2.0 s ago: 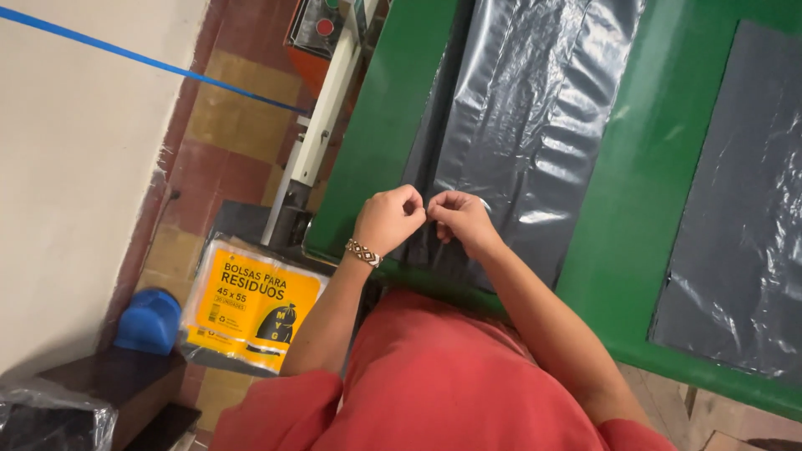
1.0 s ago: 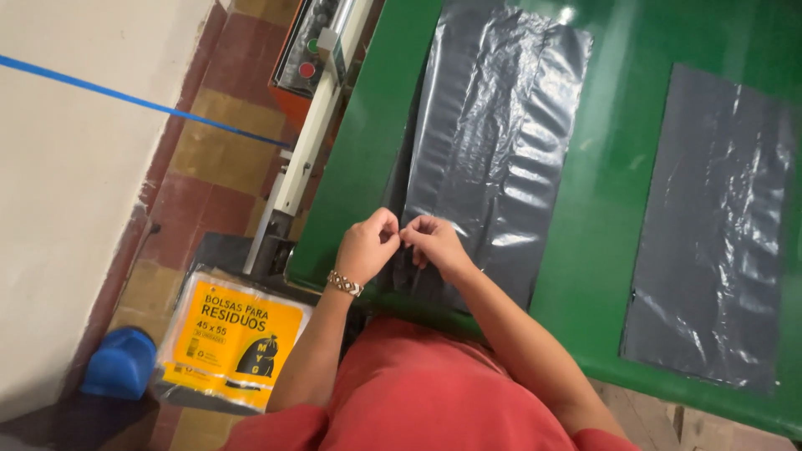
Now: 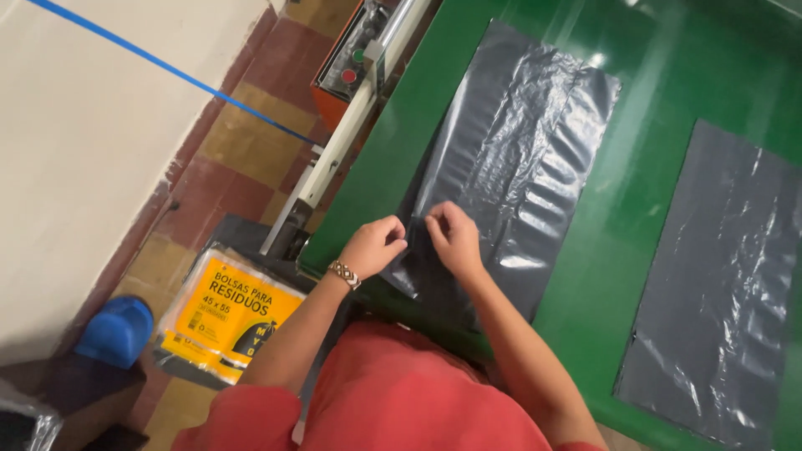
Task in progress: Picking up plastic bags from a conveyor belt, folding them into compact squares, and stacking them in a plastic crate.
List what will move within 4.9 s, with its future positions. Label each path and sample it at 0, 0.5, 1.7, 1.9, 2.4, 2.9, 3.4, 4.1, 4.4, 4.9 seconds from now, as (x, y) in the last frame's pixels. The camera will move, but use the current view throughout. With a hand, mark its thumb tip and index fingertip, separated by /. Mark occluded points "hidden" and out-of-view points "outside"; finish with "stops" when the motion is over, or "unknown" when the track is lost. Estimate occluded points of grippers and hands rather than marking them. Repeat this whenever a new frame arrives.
dark gray plastic bag: (511, 179) (515, 187) (504, 187) (499, 194) (489, 181) (512, 175) stops
dark gray plastic bag: (717, 286) (717, 286) (717, 286) (717, 286) (717, 286) (799, 310) (799, 318) outside outside outside
left hand: (404, 245)/(402, 238) (414, 257)/(405, 233) (370, 276)/(392, 263) (370, 279)/(387, 264) (376, 257)/(378, 237) (544, 315)/(560, 305) (721, 439)/(724, 434) (720, 421)/(718, 415) (735, 450)/(735, 429) (783, 413)/(763, 413)
right hand: (429, 219)/(432, 220) (423, 217)/(416, 201) (410, 222)/(422, 185) (411, 223)/(422, 187) (405, 223)/(420, 182) (686, 363)/(691, 359) (739, 441)/(756, 450) outside (771, 442)/(762, 432) (745, 419)/(757, 421)

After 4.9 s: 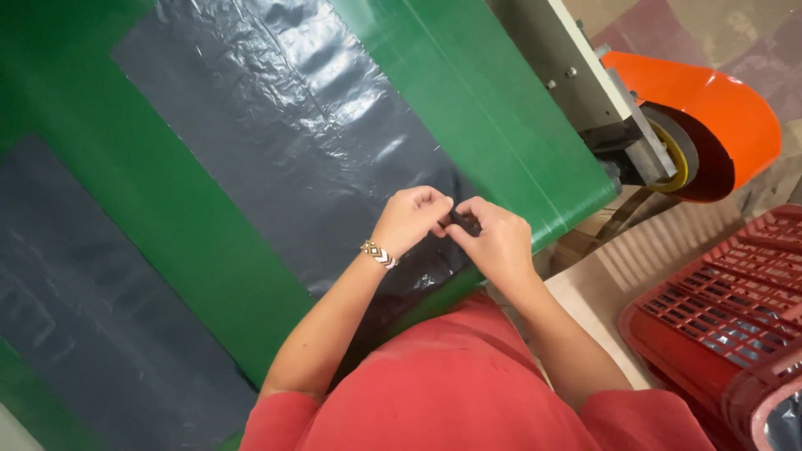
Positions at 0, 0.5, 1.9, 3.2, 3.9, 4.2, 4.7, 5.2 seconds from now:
dark gray plastic bag: (301, 150) (292, 149) (300, 160) (292, 163) (302, 167) (300, 166) (296, 165) (294, 163)
left hand: (453, 200)/(449, 213) (442, 206)/(441, 214) (444, 214)/(446, 215) (442, 217)/(441, 220) (427, 164)/(418, 144) (433, 163)/(415, 139) (444, 185)/(447, 180) (451, 179)/(451, 180)
right hand: (450, 229)/(460, 217) (447, 230)/(463, 228) (446, 201)/(446, 183) (448, 217)/(445, 196) (446, 217)/(444, 159) (468, 236)/(481, 210) (468, 208)/(469, 201) (465, 195)/(465, 209)

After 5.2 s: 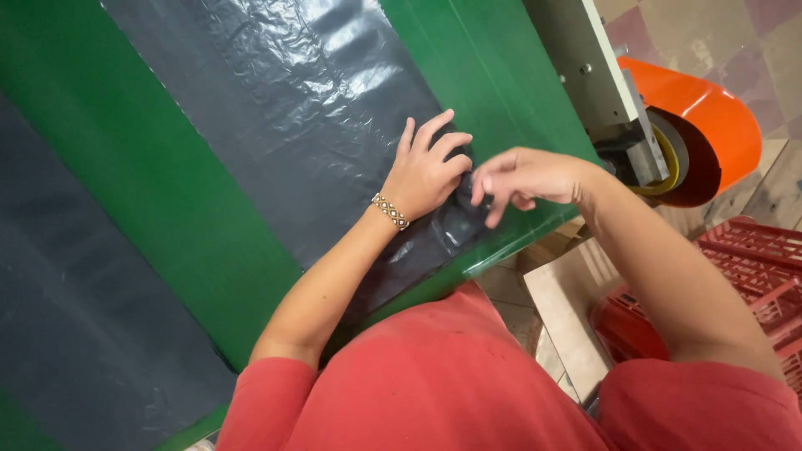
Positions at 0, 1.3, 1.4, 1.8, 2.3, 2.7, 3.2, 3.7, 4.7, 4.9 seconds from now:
dark gray plastic bag: (307, 132) (308, 98) (308, 94) (303, 80) (301, 108) (314, 131) (302, 130) (294, 189) (307, 112) (295, 109)
left hand: (461, 167)/(461, 168) (462, 150)/(409, 88) (460, 149)/(407, 89) (461, 149)/(409, 88) (467, 153)/(415, 90) (424, 293)/(415, 236) (409, 316)/(375, 268) (272, 299)/(270, 291) (182, 51)/(168, 58) (213, 68)/(190, 84)
right hand: (478, 184)/(475, 198) (474, 212)/(517, 228) (472, 216)/(520, 222) (473, 230)/(520, 233) (513, 200)/(514, 198) (463, 208)/(503, 183) (464, 196)/(480, 154) (491, 227)/(445, 190) (329, 12)/outside outside

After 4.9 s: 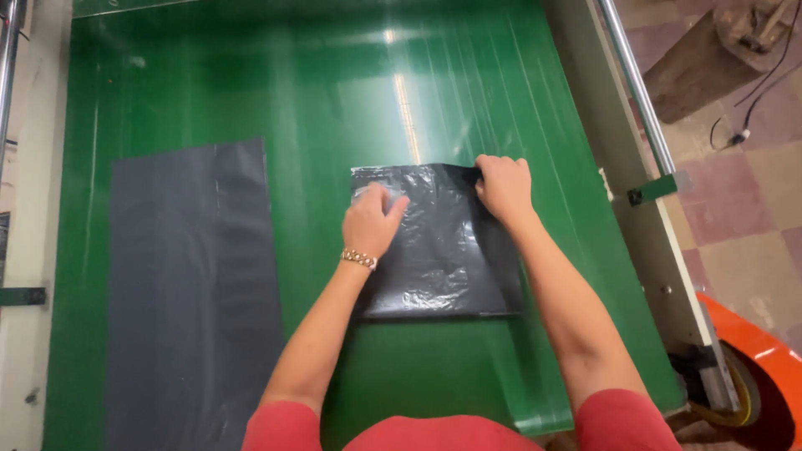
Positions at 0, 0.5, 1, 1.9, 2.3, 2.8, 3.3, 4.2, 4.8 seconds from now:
dark gray plastic bag: (194, 301) (194, 301) (194, 301) (194, 301) (194, 301) (210, 291) (222, 305) (221, 303) (231, 302)
dark gray plastic bag: (436, 242) (432, 289) (435, 299) (451, 320) (467, 311) stops
left hand: (407, 201)/(385, 204) (340, 247)/(355, 249) (445, 302)/(444, 263) (421, 289)/(420, 332) (439, 291)/(425, 287) outside/(249, 421) outside (252, 441)/(238, 439) outside
right hand: (480, 184)/(479, 171) (499, 315)/(495, 317) (416, 288)/(427, 253) (444, 372)/(438, 373) (484, 328)/(486, 325) (307, 435)/(302, 416) (305, 424)/(302, 402) (283, 445)/(265, 416) (297, 449)/(290, 443)

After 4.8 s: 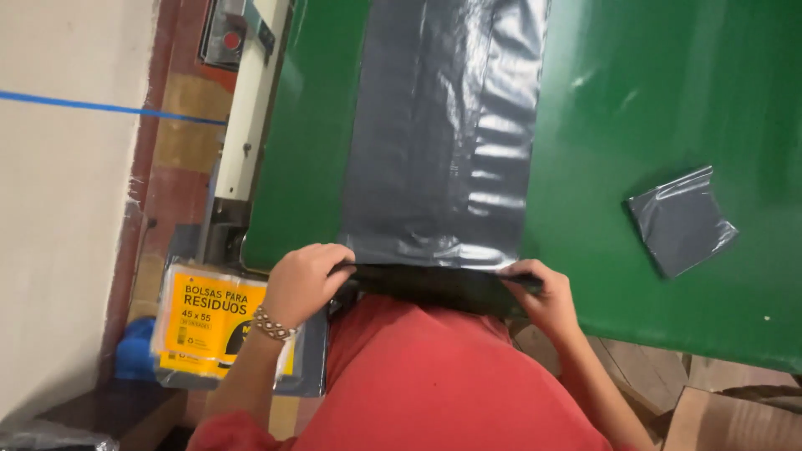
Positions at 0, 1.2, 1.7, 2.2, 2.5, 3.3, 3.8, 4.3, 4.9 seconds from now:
dark gray plastic bag: (445, 132) (446, 93) (436, 132) (435, 135) (432, 126) (439, 157) (609, 209) (646, 210) (634, 234)
dark gray plastic bag: (680, 222) (680, 222) (680, 222) (680, 222) (680, 222) (680, 222) (680, 222) (685, 214) (641, 235)
left hand: (347, 270)/(352, 263) (404, 29)/(428, 49) (356, 84)/(354, 74) (440, 144)/(432, 90) (381, 156)/(381, 150) (433, 133)/(414, 135) (636, 196)/(624, 177) (675, 187)/(660, 173) (670, 181)/(661, 151)
right hand: (504, 282)/(505, 275) (513, 30)/(518, 9) (503, 160)/(495, 155) (433, 134)/(462, 91) (457, 138)/(479, 91) (462, 179)/(456, 179) (658, 235)/(717, 225) (696, 228)/(752, 217) (664, 227)/(663, 227)

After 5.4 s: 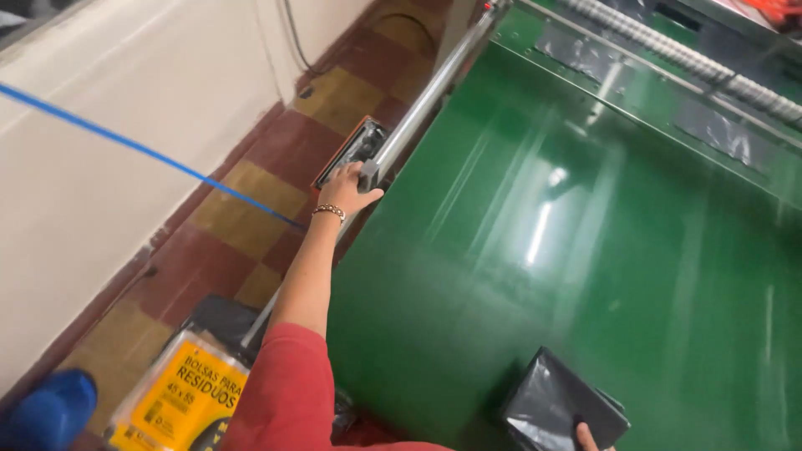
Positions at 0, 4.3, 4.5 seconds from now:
right hand: (581, 402)/(584, 400) (537, 404)/(500, 366) (538, 398)/(499, 355)

